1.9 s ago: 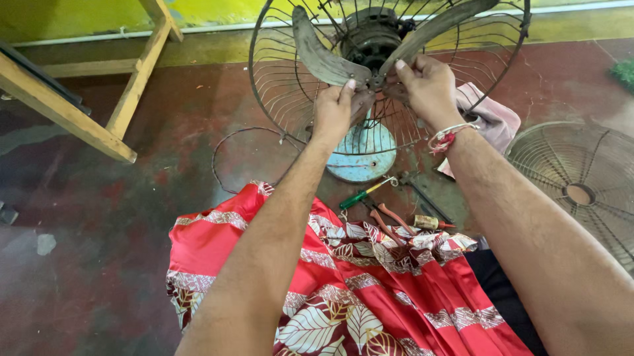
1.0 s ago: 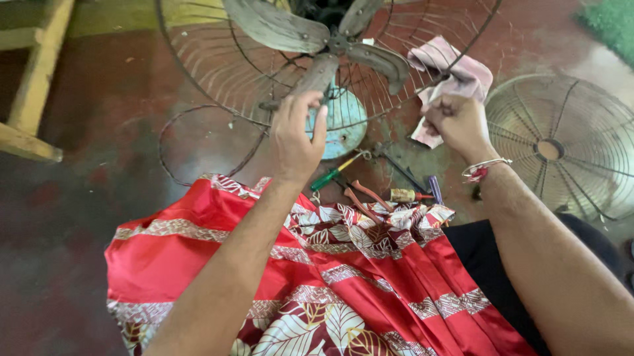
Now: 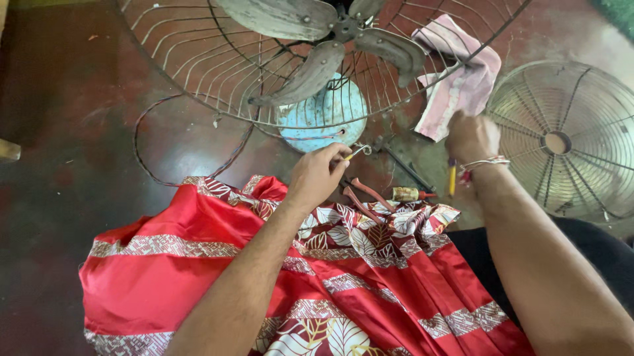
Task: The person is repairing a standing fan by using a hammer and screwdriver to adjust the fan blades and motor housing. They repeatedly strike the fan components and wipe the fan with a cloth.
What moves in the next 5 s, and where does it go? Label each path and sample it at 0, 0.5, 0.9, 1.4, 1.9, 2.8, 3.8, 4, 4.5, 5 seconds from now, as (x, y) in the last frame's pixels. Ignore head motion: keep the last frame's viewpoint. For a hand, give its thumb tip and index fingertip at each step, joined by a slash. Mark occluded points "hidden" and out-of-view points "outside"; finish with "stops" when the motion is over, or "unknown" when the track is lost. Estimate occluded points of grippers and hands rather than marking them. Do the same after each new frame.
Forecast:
standing fan with blue base: (340, 40) (340, 40) (340, 40) (340, 40) outside outside outside stops
purple-handled screwdriver with yellow shaft: (453, 170) (420, 128) (413, 123) (441, 90) (559, 50) hidden (360, 44) (345, 59) (353, 145) (304, 102)
dark metal hammer: (405, 167) (405, 167) (405, 167) (405, 167) (405, 167) (405, 167) (405, 167) (402, 161) (392, 154) (386, 145)
left hand: (348, 162)/(348, 150) (350, 174)/(352, 168) (344, 167)/(345, 156) outside (279, 75)/(239, 50) outside unknown
right hand: (454, 136)/(456, 130) (463, 95)/(454, 94) (445, 96)/(436, 95) (484, 65)/(480, 51) outside unknown

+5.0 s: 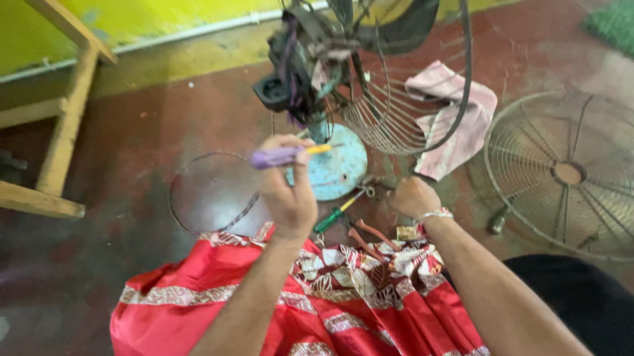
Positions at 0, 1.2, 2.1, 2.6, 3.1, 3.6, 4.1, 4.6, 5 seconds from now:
purple-handled screwdriver with yellow shaft: (295, 154) outside outside outside outside outside outside outside outside
dark metal hammer: (388, 185) (394, 162) hidden hidden hidden hidden hidden hidden hidden
left hand: (304, 152)/(300, 146) outside outside outside outside outside stops
right hand: (390, 195)/(401, 196) (360, 183)/(362, 181) (379, 146)/(378, 144) outside outside outside outside outside outside

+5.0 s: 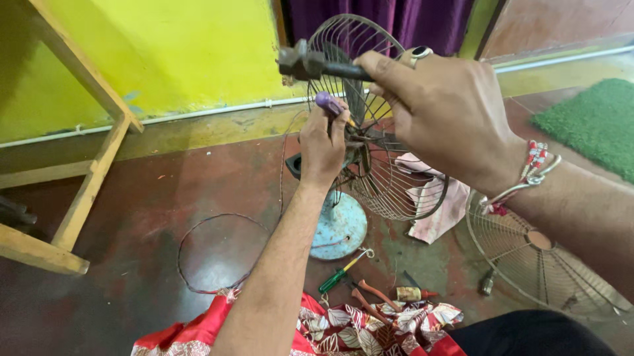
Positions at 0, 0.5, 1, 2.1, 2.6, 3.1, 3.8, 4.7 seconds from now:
dark metal hammer: (335, 68) (340, 71) (337, 75) (351, 78) (340, 84) (366, 80) (444, 68) (388, 79)
right hand: (387, 92)/(371, 73) (391, 93)/(371, 75) (393, 97)/(370, 73) (395, 93)/(377, 72) (387, 93)/(367, 70) (401, 96)/(392, 76) (474, 95)/(464, 73) (430, 98)/(412, 75)

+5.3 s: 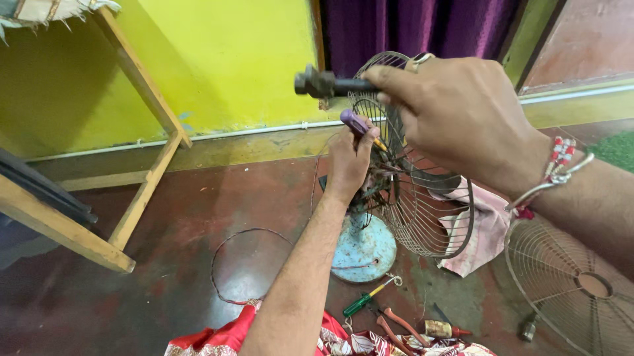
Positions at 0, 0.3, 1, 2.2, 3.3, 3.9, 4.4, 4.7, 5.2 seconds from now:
dark metal hammer: (345, 85) (354, 88) (346, 61) (360, 84) (369, 110) (372, 89) (370, 107) (371, 85) (375, 95)
right hand: (389, 103)/(379, 83) (384, 102)/(380, 86) (398, 98)/(384, 73) (386, 99)/(387, 83) (404, 119)/(388, 98) (411, 108)/(402, 88) (402, 106)/(390, 91) (406, 101)/(397, 83) (416, 115)/(403, 93)

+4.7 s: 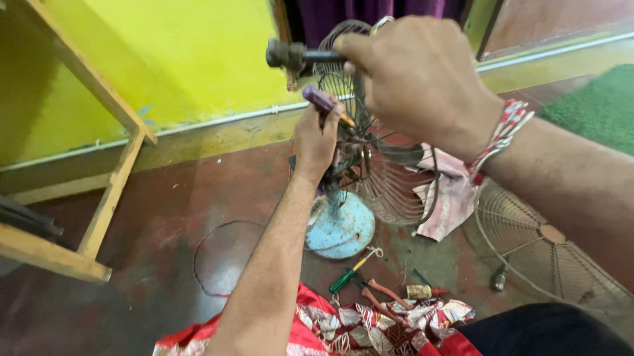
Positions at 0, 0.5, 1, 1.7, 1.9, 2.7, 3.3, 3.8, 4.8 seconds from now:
dark metal hammer: (315, 55) (321, 66) (307, 65) (288, 50) (314, 79) (294, 41) (306, 10) (299, 37) (448, 25)
right hand: (352, 70)/(341, 51) (365, 84)/(350, 62) (355, 80)/(334, 60) (338, 69)/(325, 50) (354, 88)/(337, 73) (348, 70)/(335, 49) (369, 36)/(344, 16) (347, 63)/(336, 43) (455, 51)/(453, 41)

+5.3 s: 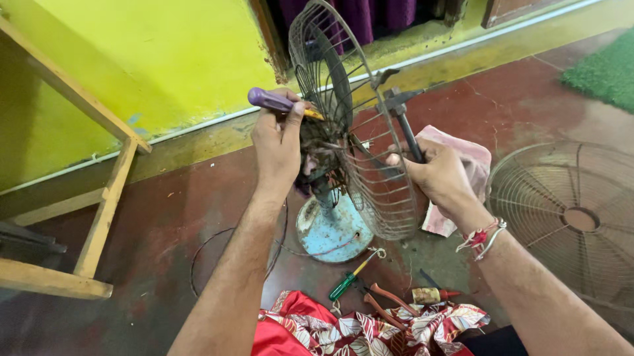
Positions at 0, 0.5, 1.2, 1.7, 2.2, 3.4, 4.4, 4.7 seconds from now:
dark metal hammer: (406, 129) (375, 115) (371, 116) (367, 115) (401, 94) (224, 77) (176, 46) (184, 72)
right hand: (390, 154)/(391, 155) (357, 154)/(355, 139) (352, 132)/(355, 144) (355, 130)/(350, 138) (407, 102)/(404, 118) (243, 63)/(236, 49) (225, 62)/(226, 45) (222, 86)/(220, 66)

